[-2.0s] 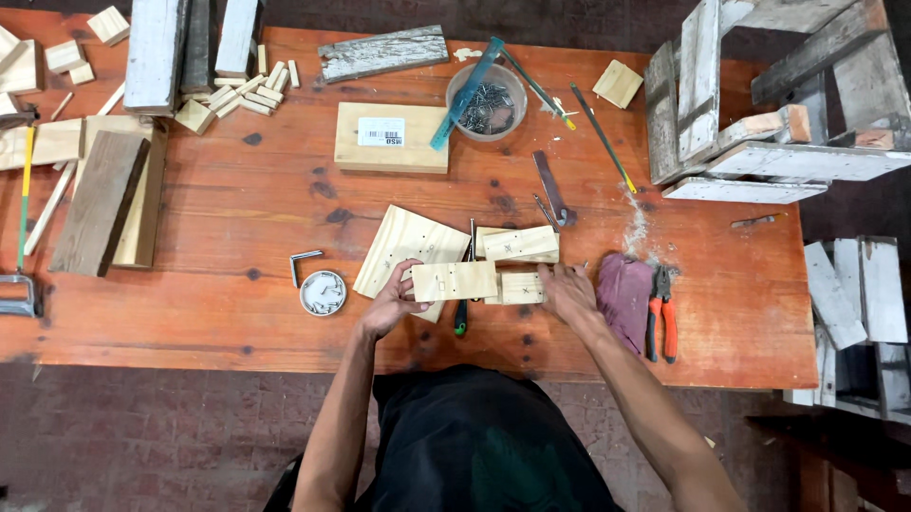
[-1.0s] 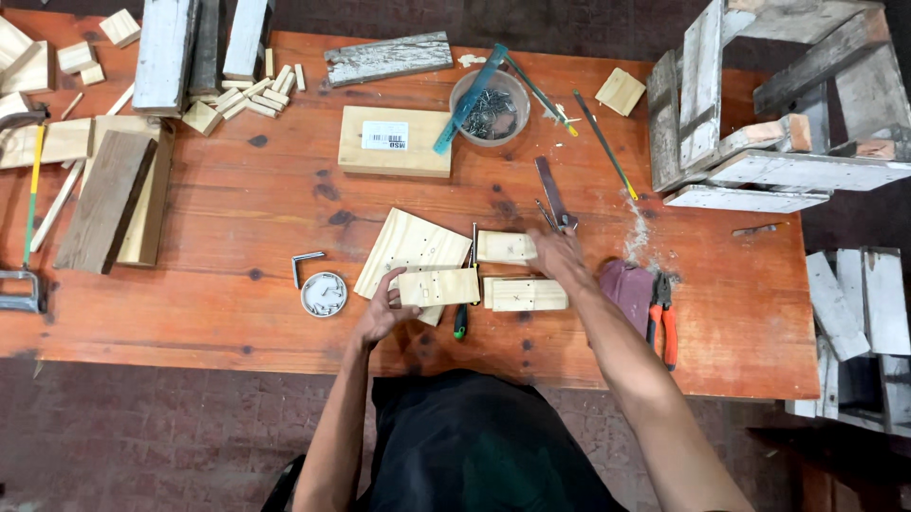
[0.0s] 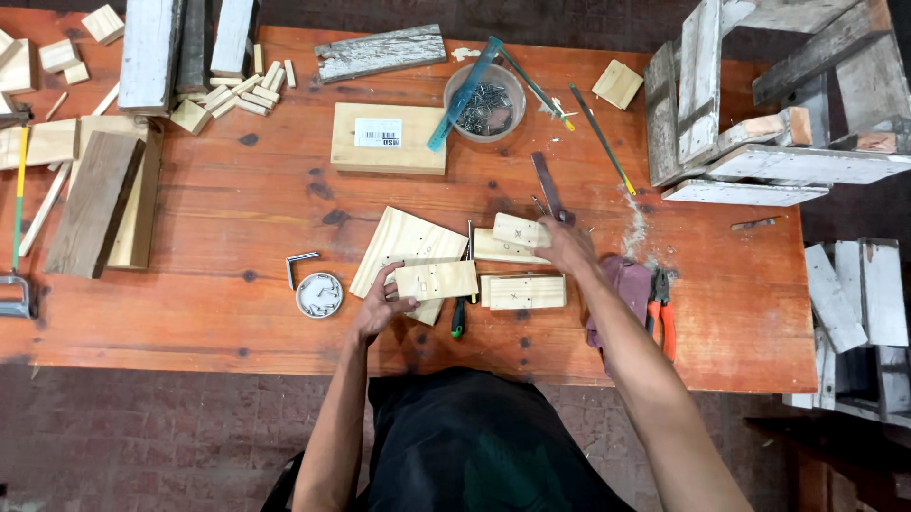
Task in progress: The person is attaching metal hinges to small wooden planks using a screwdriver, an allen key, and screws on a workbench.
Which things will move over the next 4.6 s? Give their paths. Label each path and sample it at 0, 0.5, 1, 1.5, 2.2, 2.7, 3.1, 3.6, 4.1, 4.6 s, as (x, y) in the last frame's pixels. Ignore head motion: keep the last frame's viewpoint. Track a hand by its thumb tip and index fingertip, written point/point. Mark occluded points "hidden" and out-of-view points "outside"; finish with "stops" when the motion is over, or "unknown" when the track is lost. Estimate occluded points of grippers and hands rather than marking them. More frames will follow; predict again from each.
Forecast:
pine plank with drilled holes: (436, 280) (434, 282) (430, 283) (428, 280) (429, 282) (421, 196) (397, 156) (367, 142) stops
square pine board: (408, 252) (408, 252) (408, 252) (408, 252) (408, 252) (418, 267) (411, 274) (401, 260) (392, 251) (395, 256)
small pine plank with X mark: (522, 232) (508, 243) stops
left hand: (415, 302)/(402, 264) (413, 304)/(400, 266) (406, 299)/(397, 264) (400, 296)/(393, 263) (397, 289)/(392, 254) (398, 279)/(398, 263) (402, 310)/(408, 293) (397, 322)/(406, 273) (406, 304)/(397, 257) (399, 294)/(393, 270)
right hand: (533, 254)/(538, 225) (525, 259)/(526, 230) (509, 258)/(516, 226) (503, 275)/(505, 250) (465, 274)/(467, 262) (460, 206)/(462, 204) (437, 169)/(437, 173) (436, 192)/(435, 189) (432, 285)/(429, 267) (443, 250)/(458, 252)

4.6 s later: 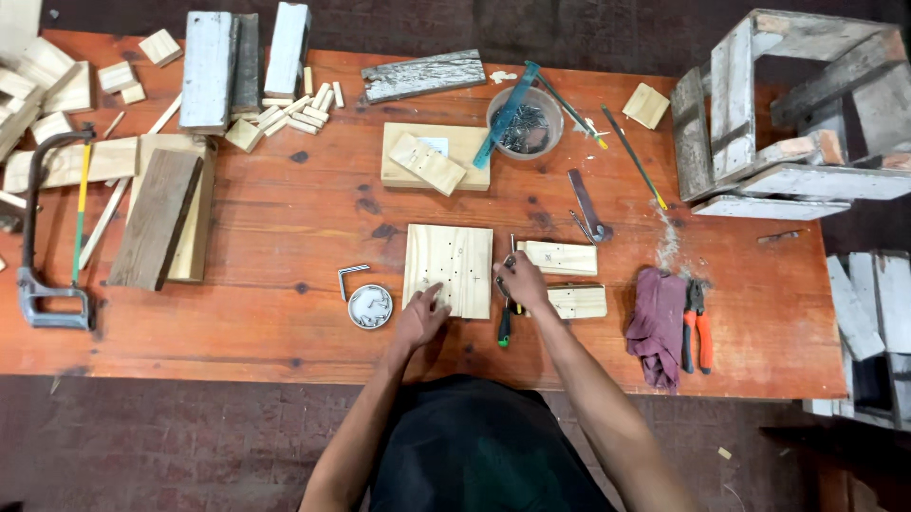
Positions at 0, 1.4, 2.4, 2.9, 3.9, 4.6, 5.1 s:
left hand: (449, 307)/(440, 284) (354, 286)/(344, 265) (449, 323)/(430, 271) (434, 296)/(429, 267) (460, 327)/(451, 284) (456, 335)/(444, 284) (484, 341)/(486, 327)
right hand: (495, 265)/(507, 266) (440, 320)/(436, 291) (454, 318)/(480, 274) (536, 284)/(499, 271) (489, 302)/(495, 281) (469, 332)/(484, 287) (529, 343)/(531, 305)

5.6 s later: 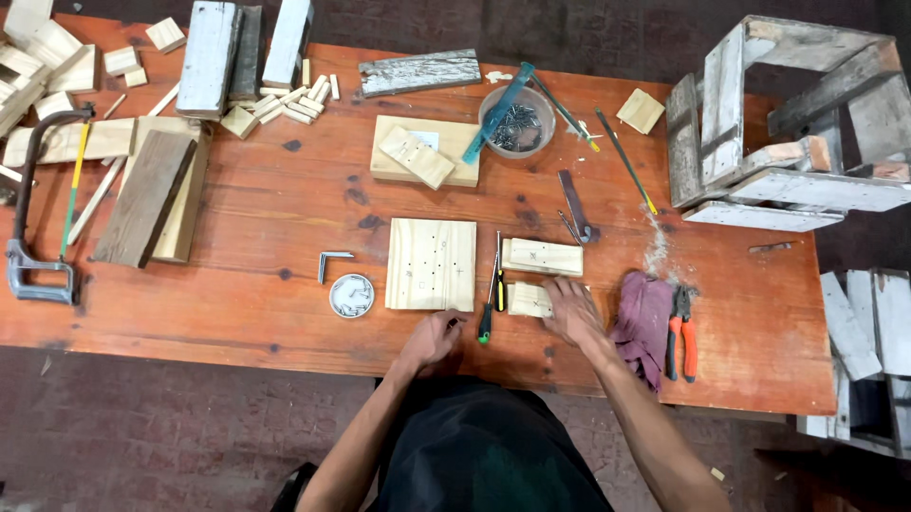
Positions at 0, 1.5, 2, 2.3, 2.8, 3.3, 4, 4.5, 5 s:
small pine plank with pilot holes: (541, 300) (421, 283) stops
metal L-shaped bracket: (326, 256) (339, 254) (338, 255) (340, 259) (348, 254) (412, 280) (424, 280) stops
left hand: (460, 325)/(468, 320) (335, 270)/(335, 257) (334, 271)/(329, 257) (334, 264)/(332, 257) (361, 255)/(351, 255) (425, 283)/(421, 277) (413, 311)/(414, 271) (410, 304)/(418, 267) (411, 303)/(418, 267)
right hand: (545, 322)/(544, 285) (430, 293)/(451, 268) (438, 293)/(452, 272) (439, 290)/(452, 274) (426, 287)/(433, 274) (409, 317)/(423, 280) (432, 305)/(435, 271) (424, 301)/(428, 265) (423, 299)/(429, 264)

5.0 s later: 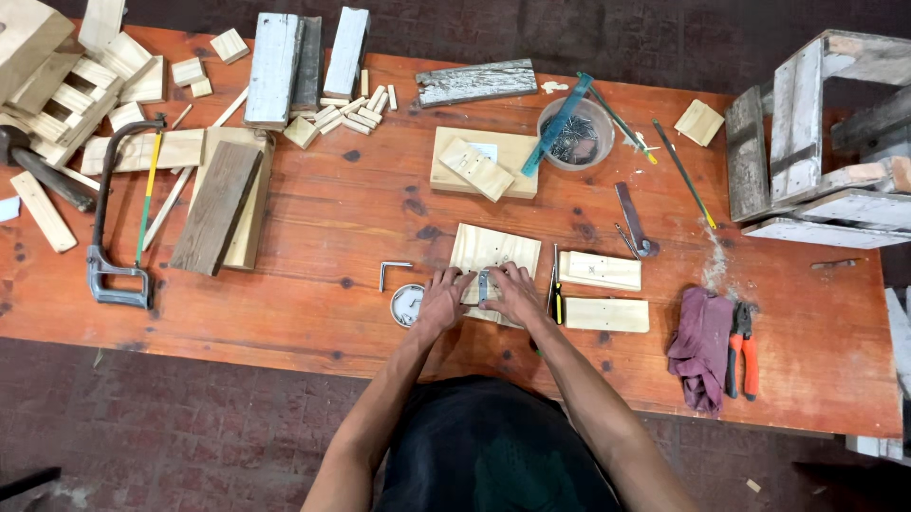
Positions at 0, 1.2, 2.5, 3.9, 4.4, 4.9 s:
yellow and black screwdriver: (558, 302) (558, 302) (559, 279) (496, 305) stops
left hand: (467, 310)/(474, 275) (413, 299)/(414, 296) (482, 294)/(489, 288) (484, 297)/(489, 294) stops
right hand: (481, 307)/(485, 272) (480, 316)/(489, 309) (553, 288)/(570, 290) (519, 294)/(506, 290) (515, 297)/(502, 291) (506, 297)/(494, 292)

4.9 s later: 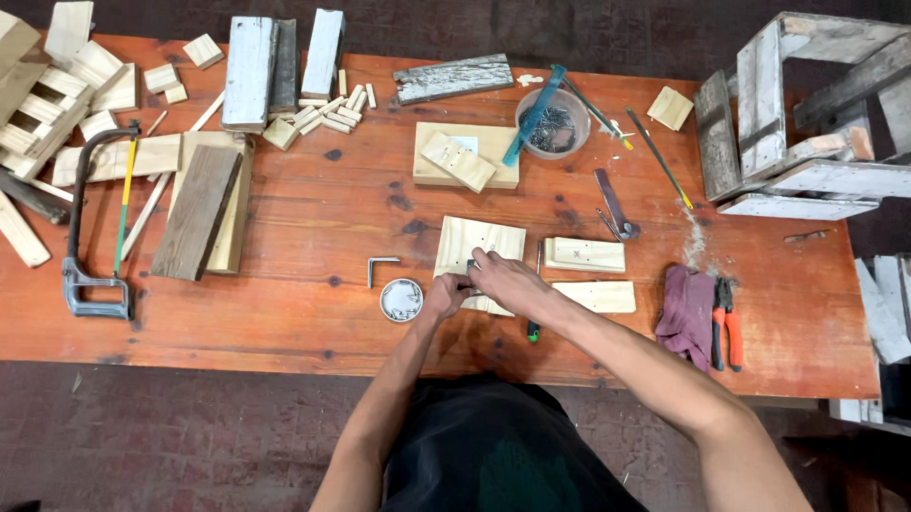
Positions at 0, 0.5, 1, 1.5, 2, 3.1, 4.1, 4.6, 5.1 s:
right hand: (494, 285)/(482, 280) (497, 286)/(489, 280) (477, 290)/(475, 267) (478, 288)/(474, 275) (479, 283)/(477, 273) (466, 280)/(470, 248) (483, 273)/(483, 275) (473, 278)/(478, 271) (471, 276)/(482, 270)

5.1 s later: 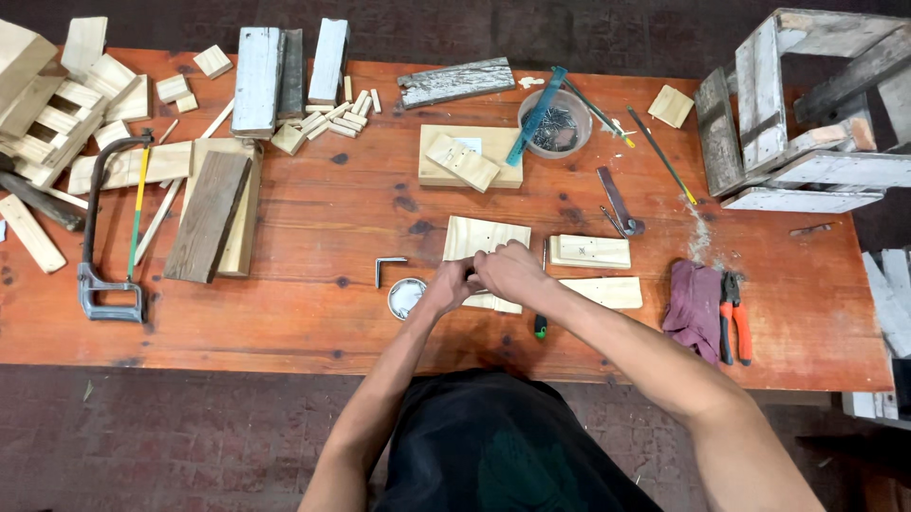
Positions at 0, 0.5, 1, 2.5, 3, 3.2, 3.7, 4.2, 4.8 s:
square pine board: (487, 240) (487, 240) (487, 240) (487, 240) (487, 240) (487, 240) (478, 261) stops
yellow and black screwdriver: hidden hidden hidden (480, 292) (468, 291) (470, 292) (481, 283) (492, 275) (488, 274)
left hand: (484, 284)/(477, 281) (486, 284)/(482, 282) (481, 287)/(474, 290) (479, 283)/(478, 286) (464, 277)/(465, 269) (459, 307)/(456, 263) (473, 296)/(455, 270) (474, 270)/(455, 275) (482, 277)/(458, 275)
right hand: (479, 273)/(489, 268) (483, 276)/(488, 270) (479, 279)/(481, 270) (486, 275)/(488, 271) (475, 275)/(495, 283) (493, 275)/(495, 267) (507, 276)/(501, 273) (516, 280)/(510, 277) (513, 278)/(508, 277)

